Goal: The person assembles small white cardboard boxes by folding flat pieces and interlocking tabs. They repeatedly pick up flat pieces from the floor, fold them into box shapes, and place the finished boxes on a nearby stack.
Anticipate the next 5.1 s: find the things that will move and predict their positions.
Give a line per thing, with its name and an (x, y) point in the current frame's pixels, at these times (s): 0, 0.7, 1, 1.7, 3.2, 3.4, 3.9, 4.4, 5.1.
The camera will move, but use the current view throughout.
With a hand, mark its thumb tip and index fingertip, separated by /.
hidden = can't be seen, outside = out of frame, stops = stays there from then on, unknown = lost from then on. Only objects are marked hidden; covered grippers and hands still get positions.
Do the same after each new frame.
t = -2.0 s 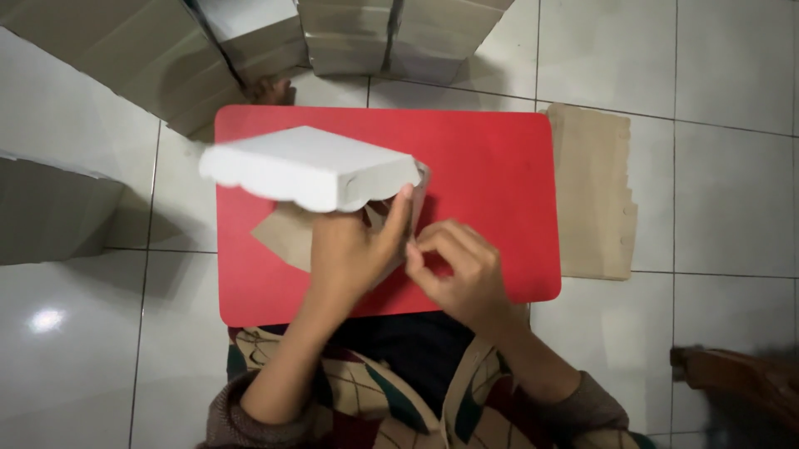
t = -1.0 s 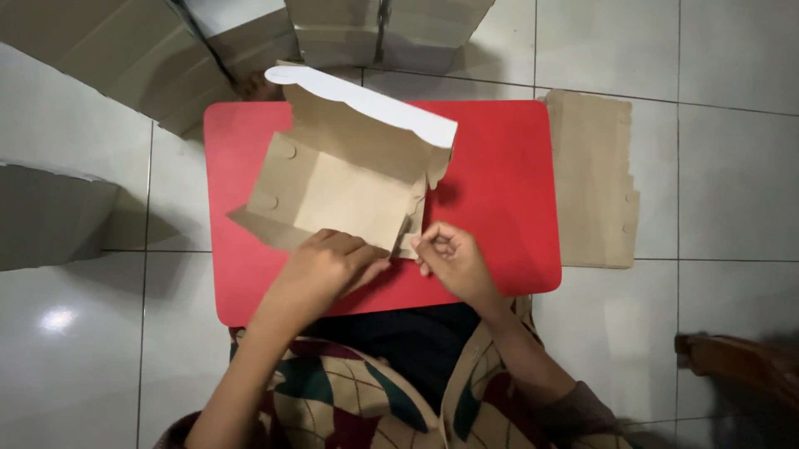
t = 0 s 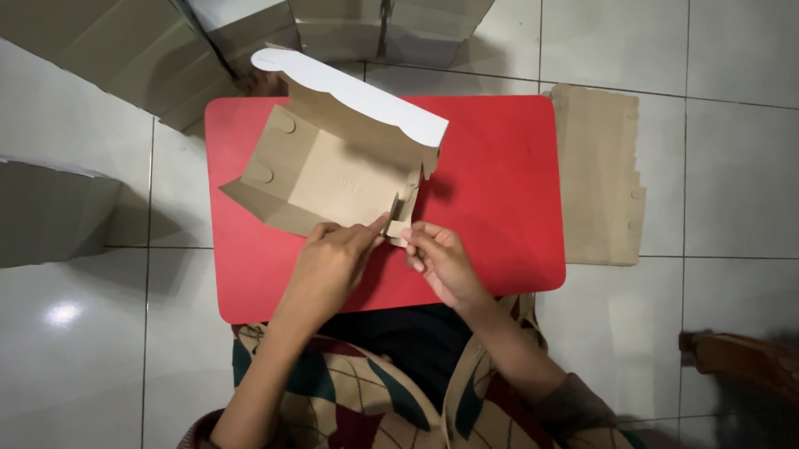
white cardboard box: (342, 160) (336, 160) (337, 155) (406, 201) (406, 175) (397, 182) (404, 190) (407, 192) (396, 185)
left hand: (379, 242)/(385, 231) (383, 252)/(386, 230) (377, 248)/(376, 238) (360, 160)/(357, 127) (364, 204)/(401, 171) (433, 219)/(415, 190) (402, 180)/(387, 175) (496, 254)/(461, 197) (437, 225)/(432, 228)
right hand: (405, 235)/(406, 238) (392, 232)/(393, 233) (379, 245)/(386, 240) (462, 129)/(452, 143) (488, 186)/(491, 186) (476, 194)/(479, 189) (487, 168)/(497, 174) (496, 161)/(510, 183) (491, 146)/(497, 149)

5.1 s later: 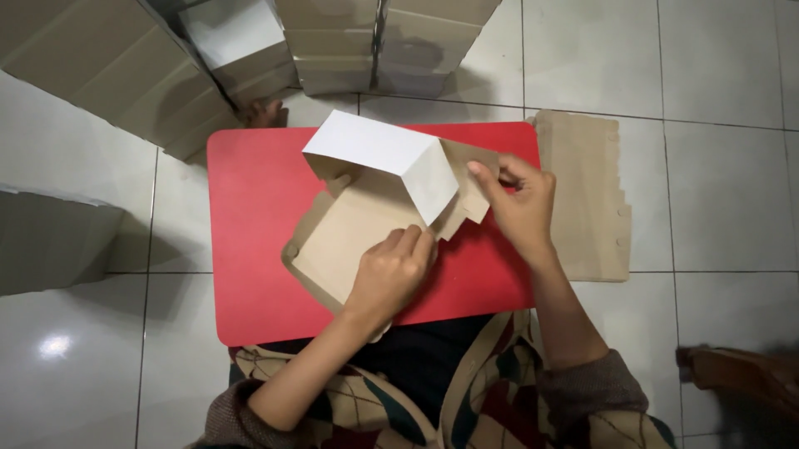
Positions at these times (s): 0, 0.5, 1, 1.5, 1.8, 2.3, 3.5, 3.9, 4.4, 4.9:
white cardboard box: (387, 206) (380, 194) (374, 195) (369, 195) (363, 190) (355, 192) (343, 191) stops
left hand: (426, 242)/(422, 246) (433, 235)/(431, 223) (407, 228)/(406, 221) (416, 279)/(406, 209) (390, 227)/(385, 220) (398, 229)/(391, 218) (393, 228)/(387, 217) (386, 228)/(382, 216) (375, 261)/(391, 219) (374, 230)/(383, 218)
right hand: (474, 168)/(480, 171) (468, 191)/(474, 199) (457, 218)/(456, 201) (453, 230)/(451, 205) (449, 238)/(456, 228) (411, 236)/(421, 244) (409, 230)/(416, 239) (399, 234)/(404, 234) (393, 234)/(410, 225) (392, 240)/(404, 238)

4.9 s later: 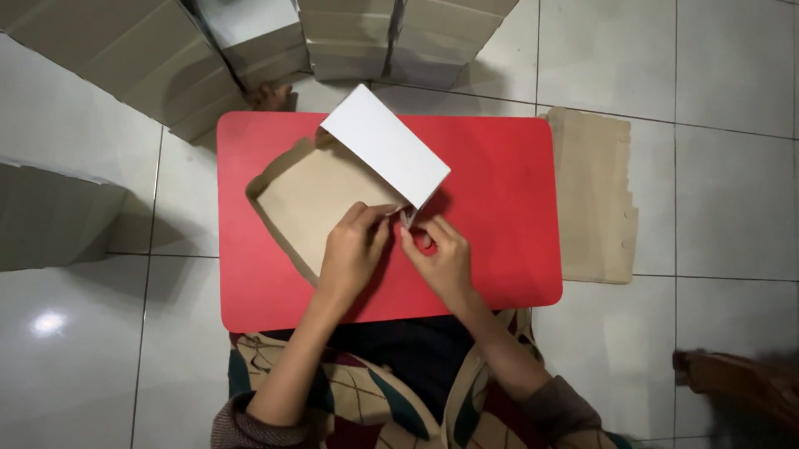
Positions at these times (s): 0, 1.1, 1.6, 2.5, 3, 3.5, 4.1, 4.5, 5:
white cardboard box: (352, 178) (351, 168) (353, 163) (352, 164) (352, 166) (337, 173) (388, 216) (387, 209) (420, 202)
left hand: (386, 224)/(395, 211) (384, 217)/(391, 205) (391, 213)/(398, 201) (394, 213)/(397, 207) (394, 225)/(397, 214) (367, 229)/(378, 219) (377, 279)/(385, 252) (270, 257)/(294, 232) (353, 244)/(345, 240)
right hand: (403, 235)/(415, 233) (406, 228)/(409, 227) (412, 221)/(413, 220) (403, 219)/(407, 217) (399, 224)/(403, 218) (436, 216)/(442, 190) (530, 165)/(507, 133) (403, 264)/(412, 233) (393, 297)/(396, 281)

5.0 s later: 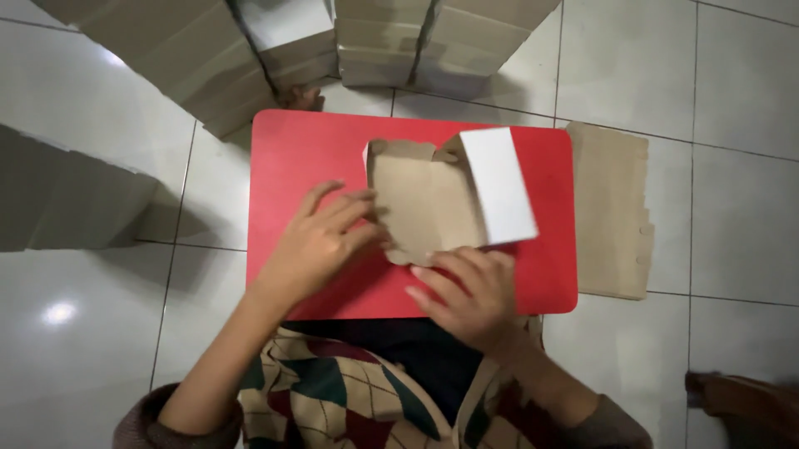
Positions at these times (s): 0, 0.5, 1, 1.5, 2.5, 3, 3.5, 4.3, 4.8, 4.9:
white cardboard box: (447, 200) (468, 182) (463, 184) (472, 191) (454, 184) (425, 197) (403, 201) (414, 208) stops
left hand: (380, 236)/(373, 232) (449, 250)/(450, 236) (452, 255)/(469, 241) (468, 257)/(494, 234) (436, 216)/(427, 176) (386, 249)/(387, 200) (344, 235)/(384, 209) (400, 287)/(409, 207) (421, 267)/(412, 209) (428, 262)/(417, 202)
right hand: (416, 290)/(420, 273) (455, 265)/(459, 266) (476, 255)/(482, 257) (483, 247)/(486, 249) (526, 202)/(552, 203) (460, 223)/(474, 218) (465, 184)/(456, 169) (460, 222)/(464, 199) (460, 226)/(461, 210) (460, 227)/(461, 212)

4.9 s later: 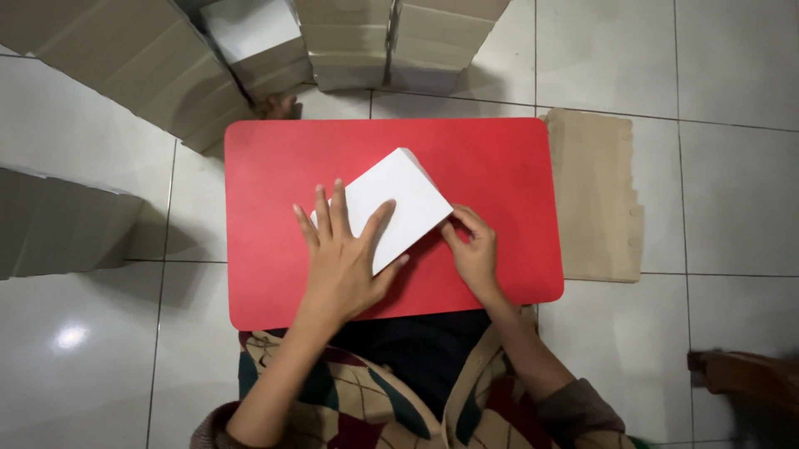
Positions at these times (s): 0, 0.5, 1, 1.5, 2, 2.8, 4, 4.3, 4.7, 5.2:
white cardboard box: (387, 210) (386, 210) (392, 200) (387, 199) (413, 173) outside hidden hidden hidden hidden
flat scalloped cardboard box blank: (595, 196) (595, 196) (595, 196) (595, 196) (595, 196) (595, 196) (594, 184) (577, 191) (589, 197) (716, 167)
left hand: (406, 263)/(390, 203) (405, 273)/(403, 201) (392, 217)/(387, 180) (368, 211)/(325, 172) (391, 230)/(365, 195) outside (607, 238)/(620, 221) (572, 266)/(578, 237) (579, 273)/(587, 239) (700, 178)/(729, 159)
right hand: (441, 224)/(441, 209) (440, 229)/(444, 215) (437, 190)/(429, 157) (440, 184)/(435, 159) (478, 183)/(465, 173) outside (625, 262)/(648, 254) (633, 270)/(642, 270) (653, 270)/(667, 267) outside

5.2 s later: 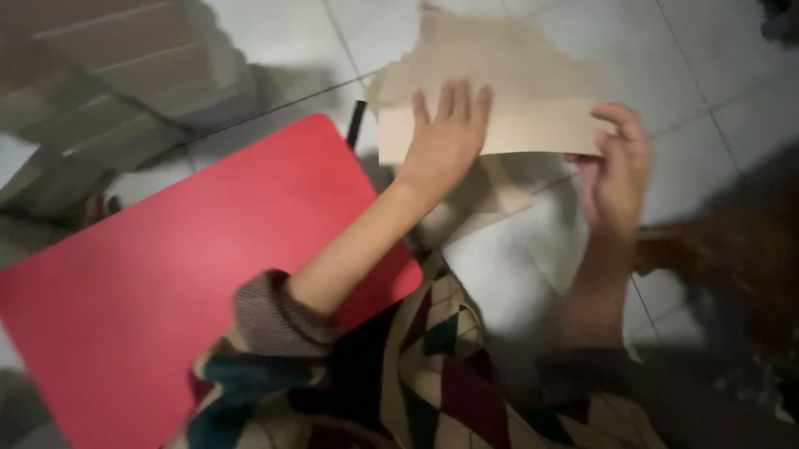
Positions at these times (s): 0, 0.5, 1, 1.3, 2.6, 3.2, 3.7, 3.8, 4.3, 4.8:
flat scalloped cardboard box blank: (493, 94) (211, 238) (217, 281) (220, 276) (224, 312) (233, 280) (230, 284) (229, 281) (236, 287) (238, 287)
left hand: (466, 122)/(483, 90) (193, 338)/(199, 298) (221, 427)/(222, 379) (184, 445)/(186, 411) (155, 416)/(154, 417) (212, 314)/(187, 280) (207, 309)/(166, 277) (206, 310)/(164, 277) (190, 301)/(145, 263) (203, 299)/(168, 261)
right hand: (594, 137)/(597, 112) (365, 283)/(350, 258) (329, 397)/(292, 336) (324, 362)/(301, 345) (289, 328)/(285, 261) (219, 289)/(200, 262) (224, 254)/(162, 212) (209, 246)/(150, 224) (220, 247)/(189, 242) (213, 269)/(196, 244)

